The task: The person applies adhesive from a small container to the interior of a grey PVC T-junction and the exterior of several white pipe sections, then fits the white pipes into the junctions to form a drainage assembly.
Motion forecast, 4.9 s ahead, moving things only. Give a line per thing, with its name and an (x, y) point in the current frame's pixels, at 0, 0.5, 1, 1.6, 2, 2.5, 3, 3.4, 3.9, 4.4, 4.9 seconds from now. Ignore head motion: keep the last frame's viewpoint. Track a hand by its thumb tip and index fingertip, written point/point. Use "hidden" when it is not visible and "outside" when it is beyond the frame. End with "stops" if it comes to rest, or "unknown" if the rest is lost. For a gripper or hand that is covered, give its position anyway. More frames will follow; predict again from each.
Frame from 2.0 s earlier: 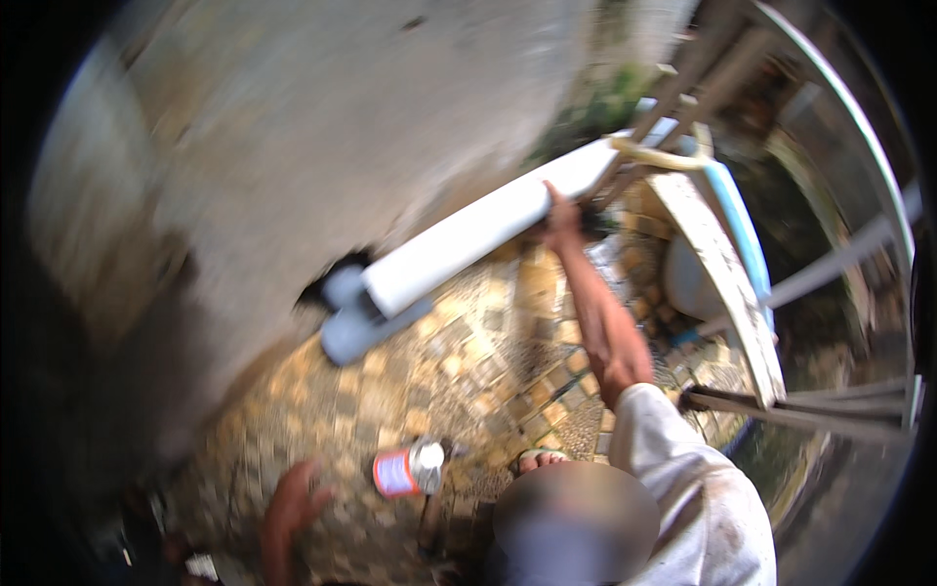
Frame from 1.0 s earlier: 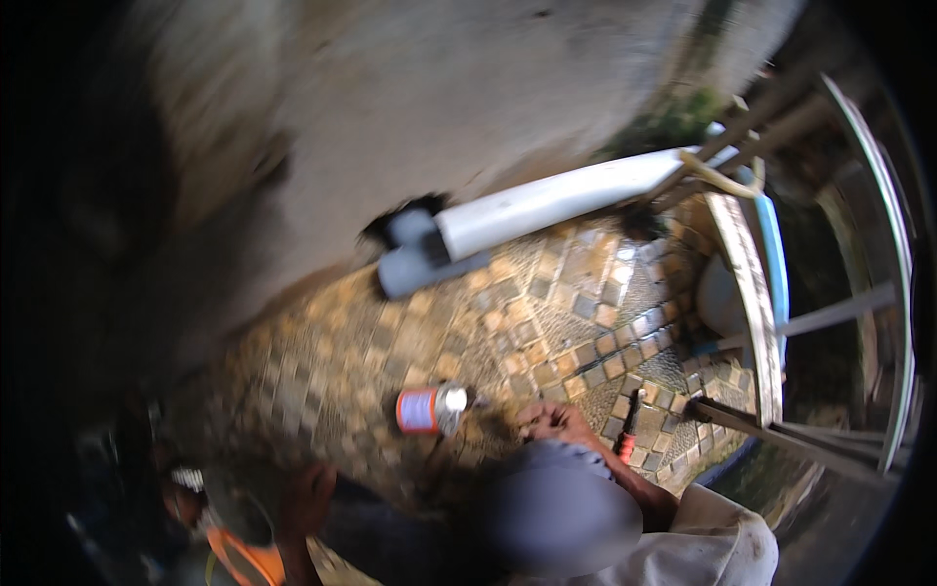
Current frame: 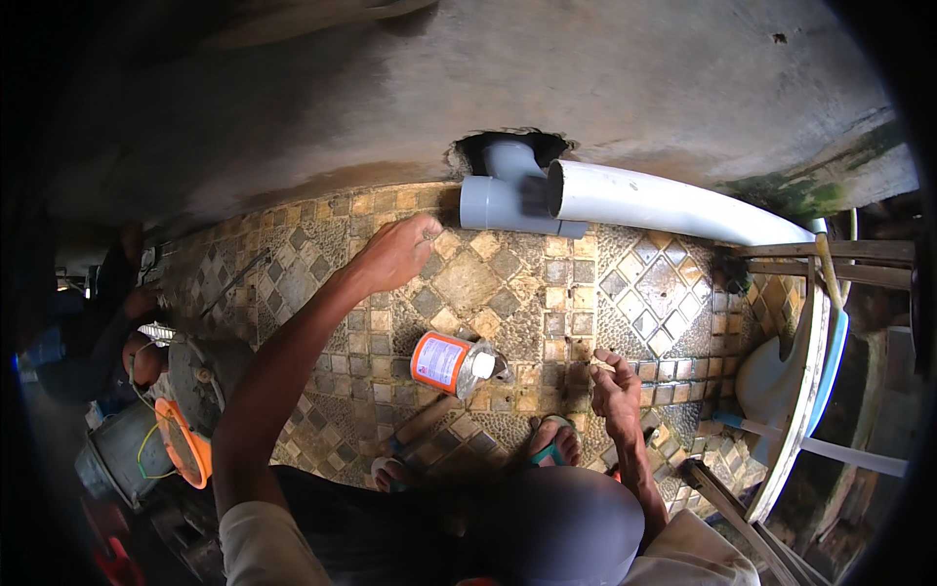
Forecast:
long white PVC pipe: (685, 209) (685, 209) (685, 209) (695, 212) (703, 211) (698, 213) (667, 200) (639, 211) (619, 220) (603, 214) (603, 214)
grey PVC T-junction with short white pipe: (508, 192) (510, 192) (485, 193) (481, 195) (503, 194) (510, 198) (434, 267) (345, 337) (317, 332) (345, 328) (335, 336)
left hand: (431, 249)/(431, 228) (481, 202)/(479, 189) (457, 198)/(456, 191) (457, 199)/(454, 190) (475, 201)/(471, 188) (479, 195)/(487, 194) (370, 273)/(376, 264) (278, 331)/(288, 322) (280, 367)/(291, 362) (312, 373)/(323, 363) (407, 392)/(382, 334)
right hand: (595, 366)/(598, 355) (586, 389)/(597, 368) (581, 360)/(584, 348) (661, 197)/(652, 199) (672, 188)/(663, 185) (678, 194)/(670, 190) (635, 183)/(627, 176) (598, 190)/(595, 189) (569, 202)/(571, 217) (478, 391)/(501, 327) (469, 380)/(475, 310)

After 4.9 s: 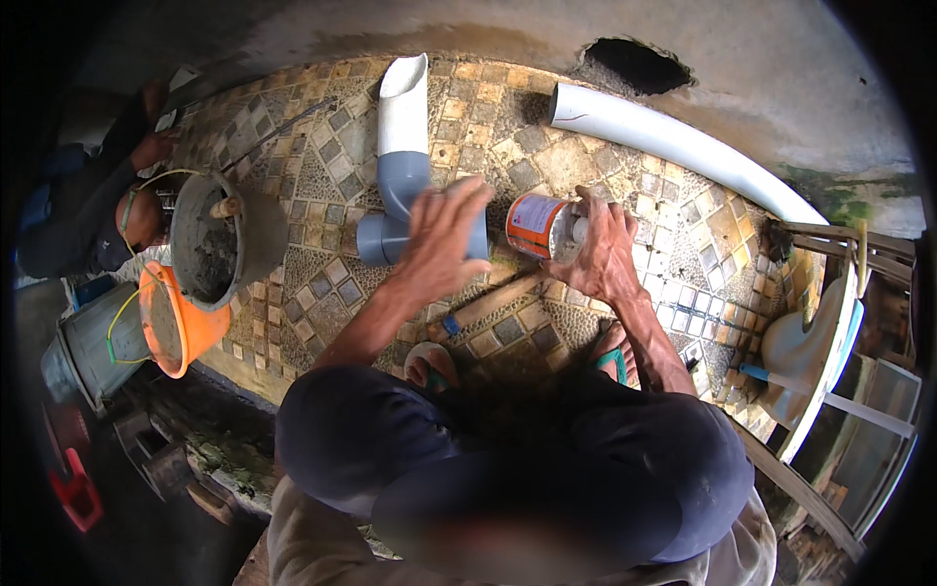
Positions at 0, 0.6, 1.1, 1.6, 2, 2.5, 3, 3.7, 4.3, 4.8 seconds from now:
grey PVC T-junction with short white pipe: (401, 190) (401, 190) (401, 190) (401, 190) (399, 186) (379, 178) (351, 169) (362, 176) (384, 165) (387, 156)
metal adhesive can with orange label: (542, 227) (575, 208) (578, 205) (540, 197) (540, 197) (540, 197) (540, 197) (516, 194) (581, 195) (528, 171)
white cap with applicator brush: (580, 230) (599, 206) (601, 202) (610, 200) (619, 199) (533, 227) (498, 239) (528, 184) (609, 217) (582, 176)
left hand: (486, 265)/(484, 188) (564, 240)/(575, 175) (565, 235)/(576, 173) (494, 264)/(491, 173) (441, 258)/(450, 193) (453, 255)/(433, 188) (438, 242)/(416, 181) (434, 246)/(419, 186) (455, 243)/(442, 182) (457, 235)/(448, 171)
right hand: (557, 263)/(584, 189) (598, 214)/(615, 208) (597, 214)/(604, 196) (612, 214)/(611, 187) (619, 209)/(624, 189) (547, 243)/(531, 213) (519, 244)/(496, 219) (534, 201)/(518, 173) (606, 230)/(610, 204) (577, 191)/(582, 163)

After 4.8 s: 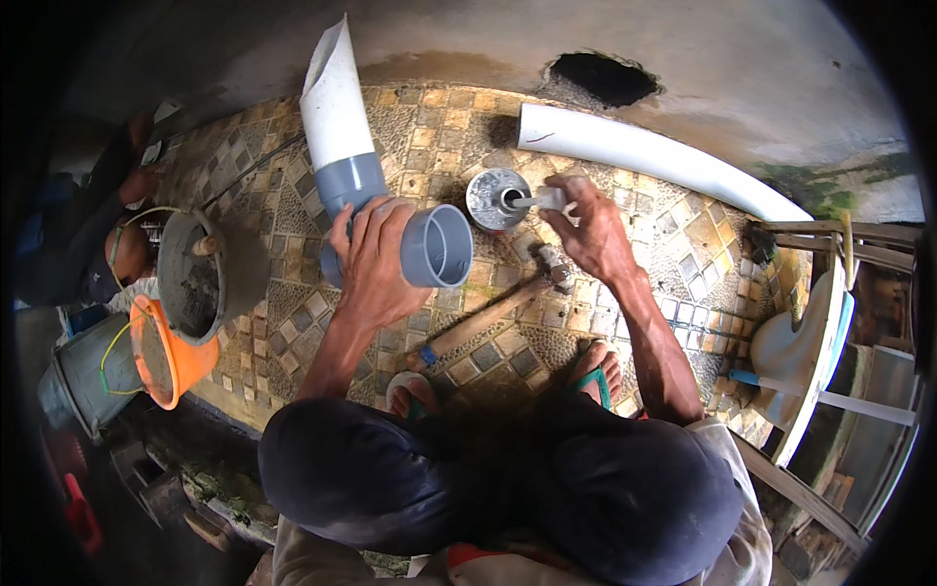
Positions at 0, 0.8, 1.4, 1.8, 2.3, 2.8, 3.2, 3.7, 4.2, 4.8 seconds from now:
grey PVC T-junction with short white pipe: (354, 190) (345, 189) (345, 186) (333, 188) (327, 191) (329, 196) (332, 204) (326, 192) (366, 195) (340, 209)
white cap with applicator brush: (549, 198) (488, 259) (483, 236) (487, 209) (460, 252) (497, 238) (519, 189) (537, 180) (497, 200) (564, 190)
left hand: (426, 265)/(412, 204) (428, 263)/(409, 198) (429, 261)/(413, 198) (427, 261)/(402, 195) (420, 268)/(397, 215) (425, 266)/(392, 203) (418, 270)/(391, 210) (420, 264)/(373, 192) (431, 274)/(395, 198) (417, 265)/(383, 208)
right hand: (546, 213)/(549, 184) (497, 277)/(484, 241) (492, 257)/(482, 218) (494, 230)/(487, 195) (512, 271)/(473, 256) (524, 242)/(502, 210) (536, 197)/(517, 172) (536, 187)/(531, 164) (497, 213)/(497, 195) (567, 207)/(570, 176)

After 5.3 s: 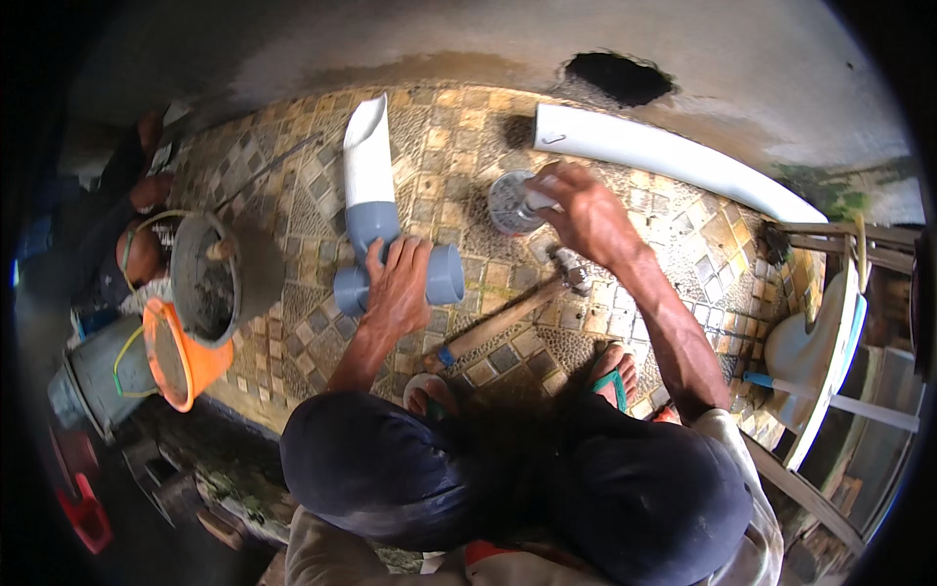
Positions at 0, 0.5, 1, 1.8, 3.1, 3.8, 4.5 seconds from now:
long white PVC pipe: (691, 163) (691, 163) (697, 168) (693, 166) (715, 165) (706, 150) (706, 167)
grey PVC T-junction with short white pipe: (376, 239) (396, 261) stops
white cap with applicator brush: (539, 195) (534, 203) (534, 208) (529, 204) (561, 139) (562, 166) (531, 193)
left hand: (413, 292)/(425, 242) (486, 248)/(498, 175) (526, 241)/(532, 203) (529, 244)/(531, 228) (552, 156)/(562, 119) (549, 173)/(562, 139) (526, 217)/(534, 179)
right hand: (542, 209)/(526, 183) (586, 190)/(596, 124) (626, 164)/(609, 113) (626, 165)/(608, 117) (650, 172)/(631, 117) (669, 153)/(632, 109) (626, 159)/(625, 112)

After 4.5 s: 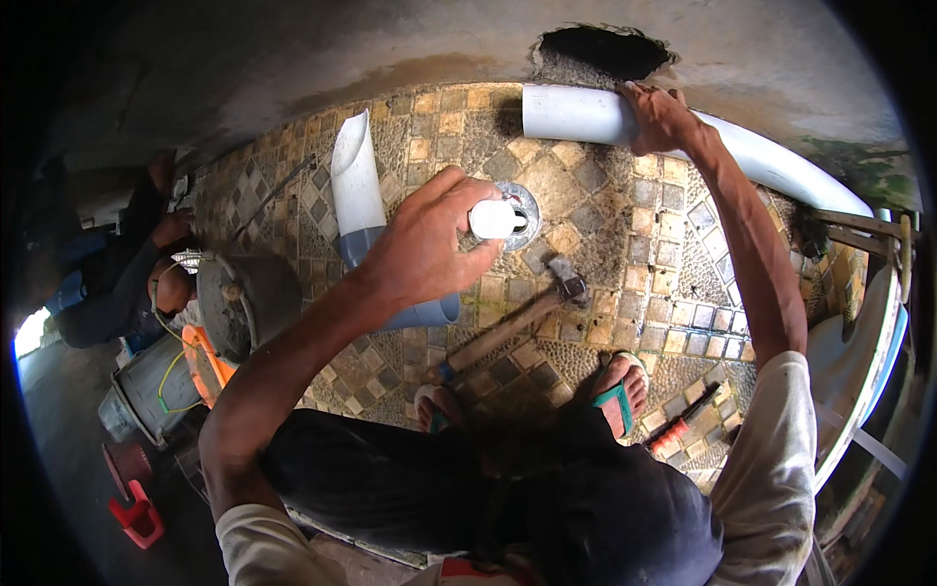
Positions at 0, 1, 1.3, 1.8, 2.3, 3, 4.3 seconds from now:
long white PVC pipe: (726, 146) (704, 147) (714, 143) (719, 150) (711, 150) (706, 154) (693, 148)
white cap with applicator brush: (492, 220) (465, 174) (483, 116) (516, 114) (516, 125) (572, 125) (571, 225)
hammer with wooden handle: (511, 325) (499, 338) (572, 317) (656, 243) (646, 198) stops
left hand: (490, 246)/(496, 201) (459, 199)/(466, 170) (472, 115)/(483, 113) (513, 107)/(520, 110) (510, 116)/(524, 117) (522, 120)/(543, 121) (514, 257)/(528, 185)
right hand: (634, 142)/(627, 87) (563, 313)/(542, 294) (640, 318)/(637, 300) (668, 324)/(686, 317) (638, 240)/(663, 227) (554, 139)/(557, 89) (568, 238)/(571, 209)

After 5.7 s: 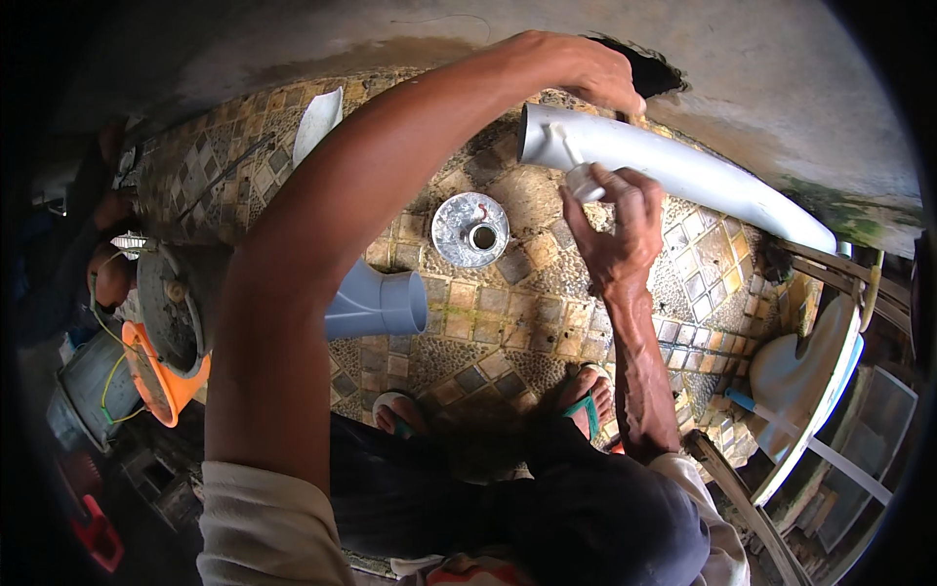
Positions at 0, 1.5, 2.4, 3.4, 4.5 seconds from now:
long white PVC pipe: (694, 174) (694, 173) (693, 176) (682, 174) (742, 205)
grey PVC T-junction with short white pipe: (359, 297) (359, 297) (359, 297) (359, 297) (345, 244)
white cap with applicator brush: (584, 182) (567, 223) (550, 223) (563, 239) (480, 225)
left hand: (631, 122)/(600, 107) (611, 180)/(603, 144) (606, 180)/(597, 147) (621, 149)/(601, 106) (332, 235)/(293, 213)
right hand: (567, 197)/(593, 170) (549, 220)/(567, 195) (542, 238)/(553, 211) (559, 254)/(569, 217) (575, 221)/(593, 159)

